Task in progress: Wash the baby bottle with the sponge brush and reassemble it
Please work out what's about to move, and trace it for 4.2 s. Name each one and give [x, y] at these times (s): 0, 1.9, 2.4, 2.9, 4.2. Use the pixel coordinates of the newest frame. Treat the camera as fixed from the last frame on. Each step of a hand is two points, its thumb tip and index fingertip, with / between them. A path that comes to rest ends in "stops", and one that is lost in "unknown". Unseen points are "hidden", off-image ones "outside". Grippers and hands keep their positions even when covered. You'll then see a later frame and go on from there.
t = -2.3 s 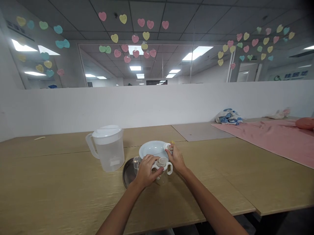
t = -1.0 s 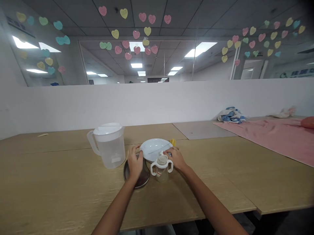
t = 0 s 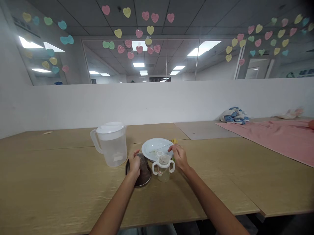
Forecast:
clear dome bottle cap: [139, 158] hidden [139, 154] [138, 146] [154, 154]
silicone nipple with weighted straw: [164, 159] [173, 145] [169, 149] [167, 151] hidden
right hand: [173, 147]/[170, 153] [171, 143]/[174, 141] [167, 151]/[166, 145] [165, 150]/[167, 147] [168, 148]/[167, 150]

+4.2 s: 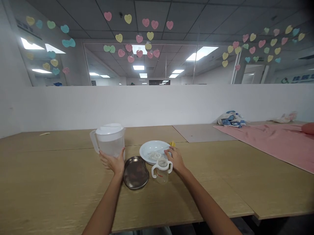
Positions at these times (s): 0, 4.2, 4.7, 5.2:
right hand: [166, 151]/[165, 152] [176, 155]/[176, 153] stops

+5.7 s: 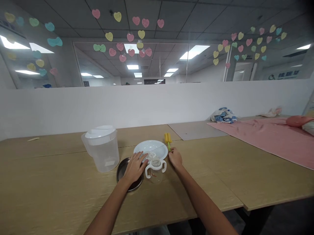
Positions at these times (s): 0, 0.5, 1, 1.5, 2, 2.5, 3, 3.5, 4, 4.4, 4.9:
yellow sponge brush with green handle: [168, 141] [168, 141] [166, 141] [165, 140] [165, 140] [166, 140] [166, 138] [166, 139] [167, 137] [162, 134] [151, 145]
silicone nipple with weighted straw: hidden hidden hidden hidden hidden hidden hidden hidden [158, 146] [149, 140] [137, 152]
left hand: [147, 161]/[148, 155] [148, 161]/[148, 155] [148, 162]/[151, 158] [148, 152]/[149, 151] [151, 152]/[149, 151] [147, 147]/[146, 142] [147, 150]/[149, 148] [155, 154]/[161, 153] [159, 152]/[158, 147] [152, 139]/[151, 140] [137, 148]/[138, 149]
right hand: [171, 153]/[170, 150] [171, 153]/[170, 150] [171, 153]/[169, 150] [170, 152]/[168, 148] [171, 151]/[168, 149] [170, 151]/[168, 148] [171, 150]/[169, 147] [171, 150]/[169, 148] [172, 150]/[170, 147] [170, 148]/[167, 144] [165, 153]/[161, 150]

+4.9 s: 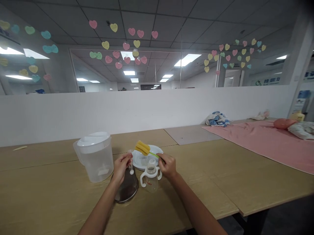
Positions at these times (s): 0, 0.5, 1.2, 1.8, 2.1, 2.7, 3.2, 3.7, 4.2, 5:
yellow sponge brush with green handle: [146, 150] [149, 148] [152, 150] [152, 152] [149, 158] [159, 145] [148, 152] [144, 158] [148, 151] [152, 152]
clear dome bottle cap: hidden [144, 161] [144, 161] [144, 161] [145, 159] [148, 155] [135, 155] [136, 160] [123, 164] [120, 169]
silicone nipple with weighted straw: [131, 159] [126, 171] [126, 185] [124, 188] stops
left hand: [132, 154]/[133, 156] [129, 164]/[127, 167] [132, 165]/[131, 170] [140, 165]/[140, 162] [140, 161]/[140, 155] [149, 158]/[150, 150] [137, 159]/[139, 148] [140, 163]/[138, 151] [125, 164]/[121, 155] unknown
right hand: [161, 158]/[156, 156] [162, 157]/[158, 154] [166, 153]/[162, 151] [165, 153]/[160, 151] [163, 157]/[157, 155] [174, 152]/[168, 149] [165, 154]/[158, 152] [161, 156]/[155, 154] [166, 152]/[161, 150] [167, 153]/[164, 153]

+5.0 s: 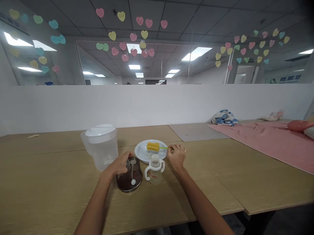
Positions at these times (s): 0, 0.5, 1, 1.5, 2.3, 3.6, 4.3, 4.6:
clear baby bottle with white handles: [155, 172] [155, 172] [155, 172] [155, 172] [155, 172] [155, 172] [155, 169] [153, 163]
yellow sponge brush with green handle: [156, 148] [166, 146] [172, 147] [164, 149] [164, 149] [154, 149] [154, 150] [166, 148]
white screw collar ring: [155, 157] [150, 152] [144, 147] hidden hidden [129, 163] [126, 176] [126, 176]

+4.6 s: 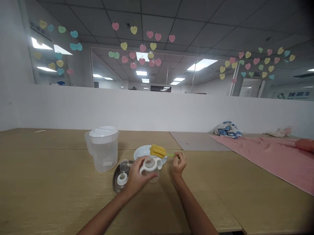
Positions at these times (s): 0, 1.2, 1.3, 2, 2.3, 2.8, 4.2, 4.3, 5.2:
clear baby bottle with white handles: [151, 168] [135, 149] [139, 151] [143, 151] [157, 176] [153, 179] stops
yellow sponge brush with green handle: [161, 153] [152, 150] [152, 151] [168, 154] [164, 152] stops
silicone nipple with weighted straw: [131, 176] [131, 176] [131, 176] [131, 176] [131, 176] [131, 176] [145, 155] [145, 156] [145, 158]
thin wire straw brush: [151, 158] [151, 158] [151, 158] [151, 158] [151, 158] [151, 158] [144, 139] [143, 137] [146, 125]
left hand: [156, 173]/[150, 159] [138, 152]/[144, 144] [141, 154]/[147, 146] [147, 152]/[143, 142] [161, 177]/[159, 165] [136, 161]/[135, 164] [146, 161]/[147, 164] stops
right hand: [176, 156]/[173, 156] [165, 154]/[165, 154] [164, 155]/[164, 154] [178, 160]/[178, 158] [169, 163]/[168, 162] [169, 155]/[166, 158] [149, 142]/[147, 146] [146, 139]/[145, 146] [150, 131]/[150, 142]

